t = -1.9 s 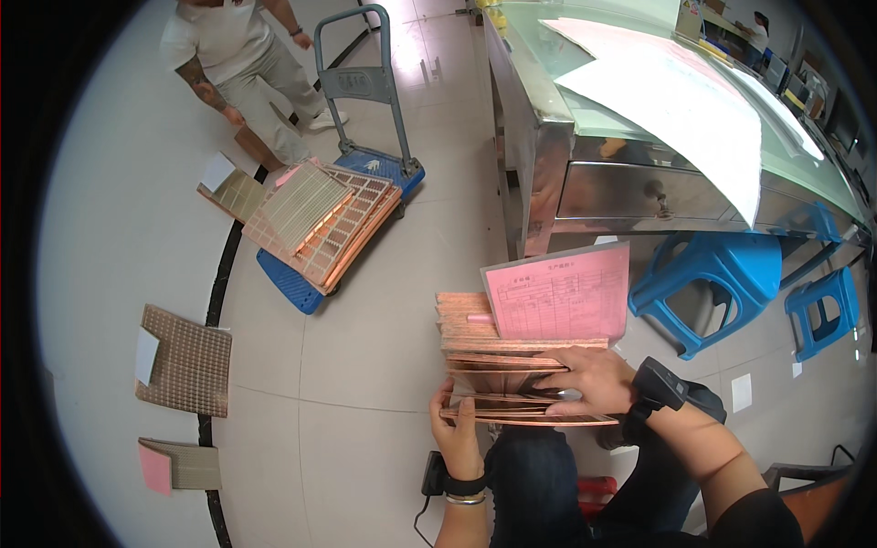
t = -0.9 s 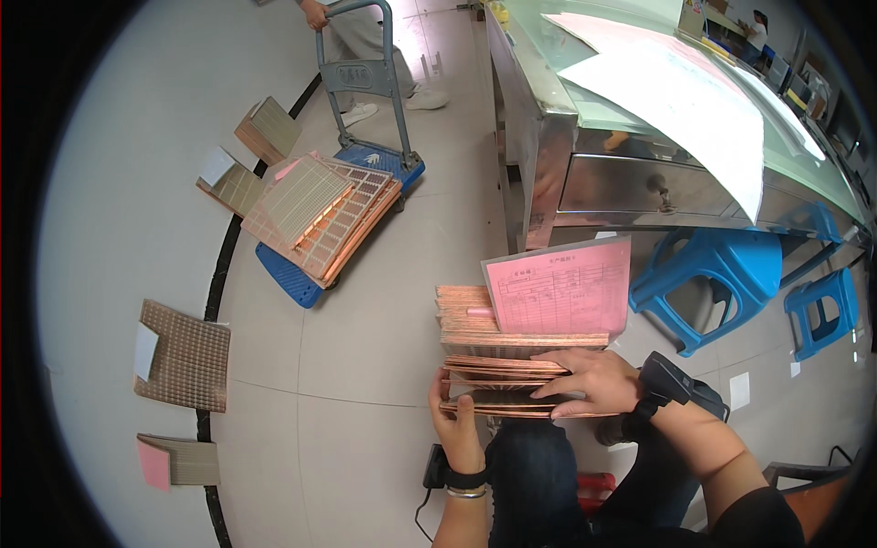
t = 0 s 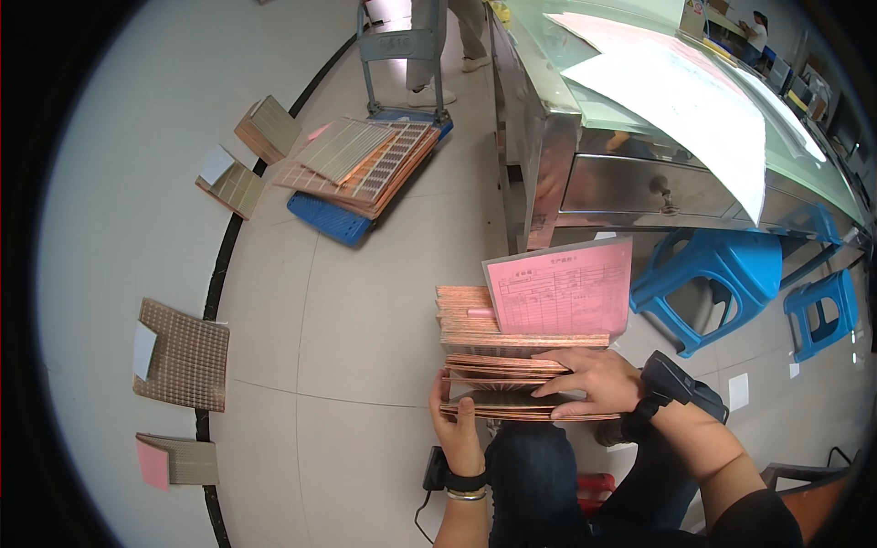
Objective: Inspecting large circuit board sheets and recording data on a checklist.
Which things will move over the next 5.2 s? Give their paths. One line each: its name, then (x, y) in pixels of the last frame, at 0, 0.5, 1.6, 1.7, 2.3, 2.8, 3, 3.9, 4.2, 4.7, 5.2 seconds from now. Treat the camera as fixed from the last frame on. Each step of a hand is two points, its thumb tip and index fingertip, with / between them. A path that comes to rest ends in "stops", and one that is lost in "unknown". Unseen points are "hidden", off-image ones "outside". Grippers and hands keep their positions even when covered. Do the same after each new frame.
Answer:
white checklist in plastic sleeve: (682, 107) (682, 107) (683, 133) (676, 143) (671, 192) (674, 196) (679, 193) (718, 137) stops
bunch of copper circuit board sheets: (518, 388) (518, 390) (528, 359) (525, 362) (529, 393) (526, 395) (504, 401) (533, 420) (526, 428) (528, 422) (517, 391)
right hand: (558, 417)/(544, 393) (558, 424)/(543, 395) (733, 208)/(716, 219) (728, 223)/(713, 232) (705, 294)/(691, 292) (706, 299)/(691, 297) (713, 295)/(698, 293) (605, 406)/(588, 387) unknown

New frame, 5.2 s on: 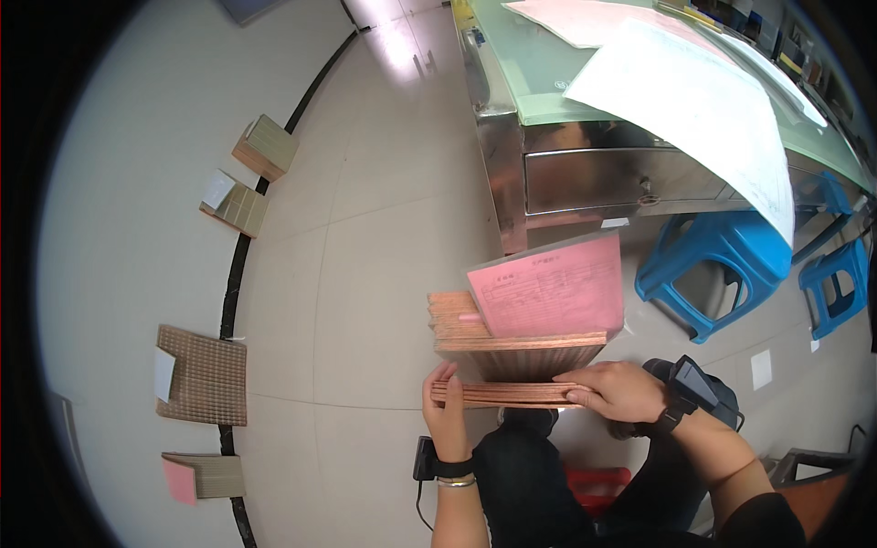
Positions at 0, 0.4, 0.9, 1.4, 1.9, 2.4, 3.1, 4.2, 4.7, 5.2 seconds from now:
bunch of copper circuit board sheets: (510, 395) (519, 380) (523, 411) (523, 415) (516, 377) (500, 378) (512, 367) hidden hidden hidden
patterned copper circuit board sheet: hidden hidden hidden hidden hidden hidden hidden (663, 307) (677, 391) (670, 409)
left hand: (455, 380)/(443, 363) (453, 380)/(439, 362) (453, 405)/(439, 384) (458, 402)/(441, 381) (452, 364)/(441, 350) (445, 381)/(428, 365) (495, 470)/(481, 451) (412, 413)/(416, 392) (429, 438)/(448, 442) (441, 453)/(460, 458)
right hand: (572, 395)/(564, 381) (573, 364)/(565, 351) (573, 335)/(566, 330) (574, 332)/(569, 328) (569, 383)/(561, 369) (563, 391)/(553, 363) (567, 376)/(562, 336) (864, 327)/(845, 332) (822, 388)/(808, 372) (800, 405)/(785, 396)

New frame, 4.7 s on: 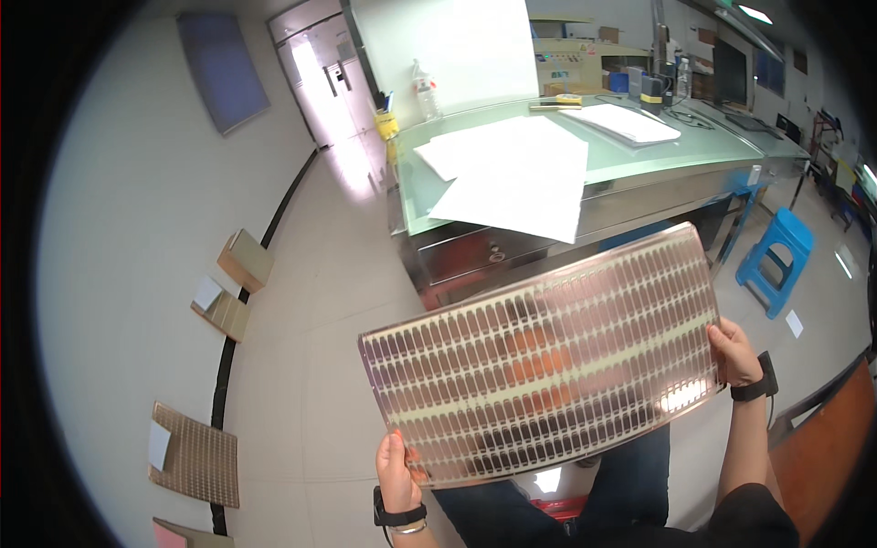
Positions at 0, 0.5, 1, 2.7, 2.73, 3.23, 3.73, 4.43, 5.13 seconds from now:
bunch of copper circuit board sheets: hidden hidden hidden (454, 379) (454, 379) (454, 389) (452, 407) (455, 406) (460, 418)
patterned copper circuit board sheet: (548, 363) (556, 382) (568, 378) (443, 406) (443, 405) hidden hidden hidden hidden
left hand: (390, 434)/(404, 438) (400, 443)/(415, 450) (407, 433)/(420, 438) (391, 401)/(395, 394) (392, 395)/(394, 389) (408, 397)/(399, 390) (406, 413)/(400, 406) (406, 415)/(400, 408) (409, 422)/(403, 416)
right hand: (712, 325)/(697, 324) (704, 351)/(689, 354) (695, 340)/(684, 345) (482, 401)/(488, 394) (480, 399)/(484, 393) (493, 417)/(470, 395) (507, 379)/(489, 359) (516, 394)/(505, 389) (513, 389)/(504, 387)

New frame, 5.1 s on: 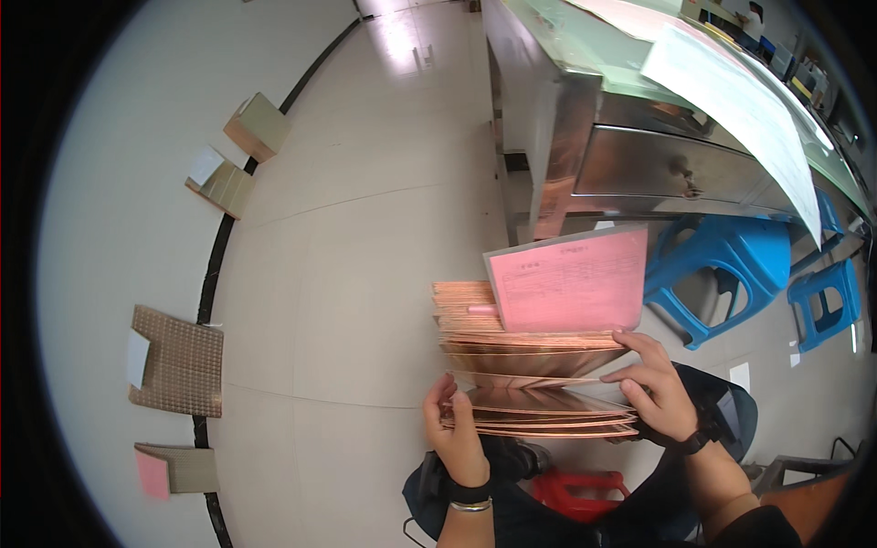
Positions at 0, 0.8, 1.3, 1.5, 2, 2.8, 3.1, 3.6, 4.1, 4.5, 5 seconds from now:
right hand: (624, 386)/(611, 378) (590, 383)/(578, 369) (587, 385)/(576, 364) (586, 383)/(576, 361) (586, 380)/(576, 359) (584, 390)/(577, 362) (584, 388)/(577, 360) (583, 379)/(571, 355) (582, 402)/(573, 383) unknown

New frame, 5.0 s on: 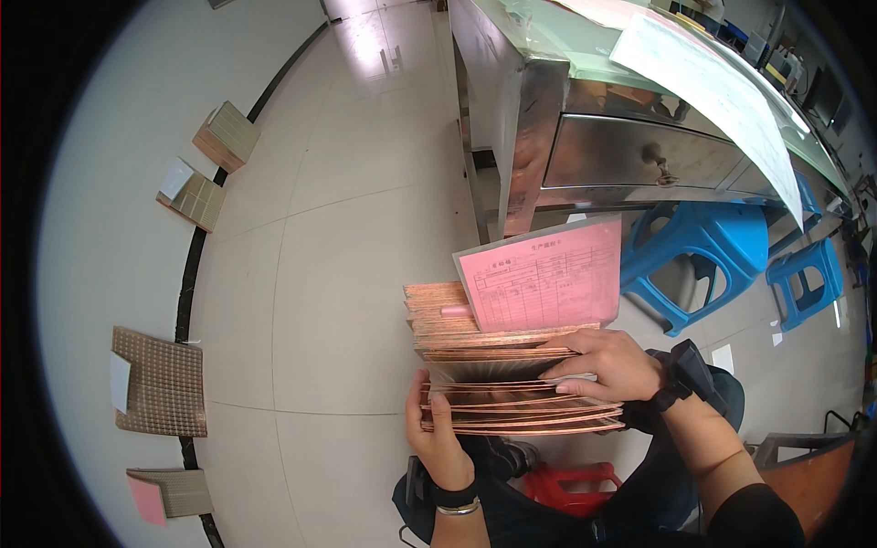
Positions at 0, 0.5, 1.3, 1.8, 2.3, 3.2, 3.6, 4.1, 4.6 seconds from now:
right hand: (562, 391)/(553, 379) (562, 396)/(552, 376) (565, 412)/(557, 389) (565, 409)/(558, 388) (566, 420)/(557, 390) (565, 413)/(557, 387) (564, 403)/(558, 382) (568, 392)/(545, 381) (571, 428)/(554, 405)

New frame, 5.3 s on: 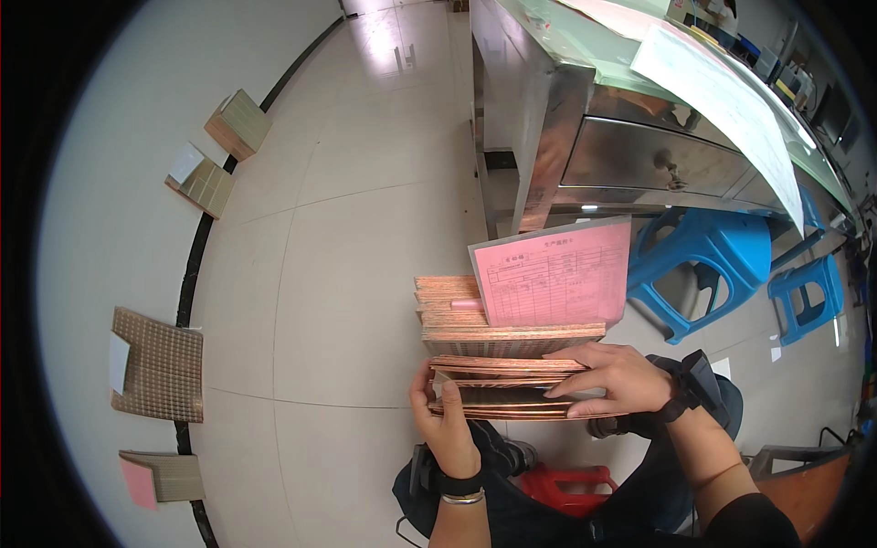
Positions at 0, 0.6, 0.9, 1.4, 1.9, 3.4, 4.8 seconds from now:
bunch of copper circuit board sheets: (510, 388) (510, 389) (509, 390) (510, 388) (510, 386) (544, 366) (544, 366)
patterned copper circuit board sheet: hidden hidden hidden hidden hidden (491, 413) (740, 391)
left hand: (447, 382)/(430, 364) (447, 379)/(430, 363) (446, 378)/(432, 362) (449, 378)/(433, 361) (449, 365)/(436, 351) (475, 481)/(472, 462) (636, 388)/(638, 374)

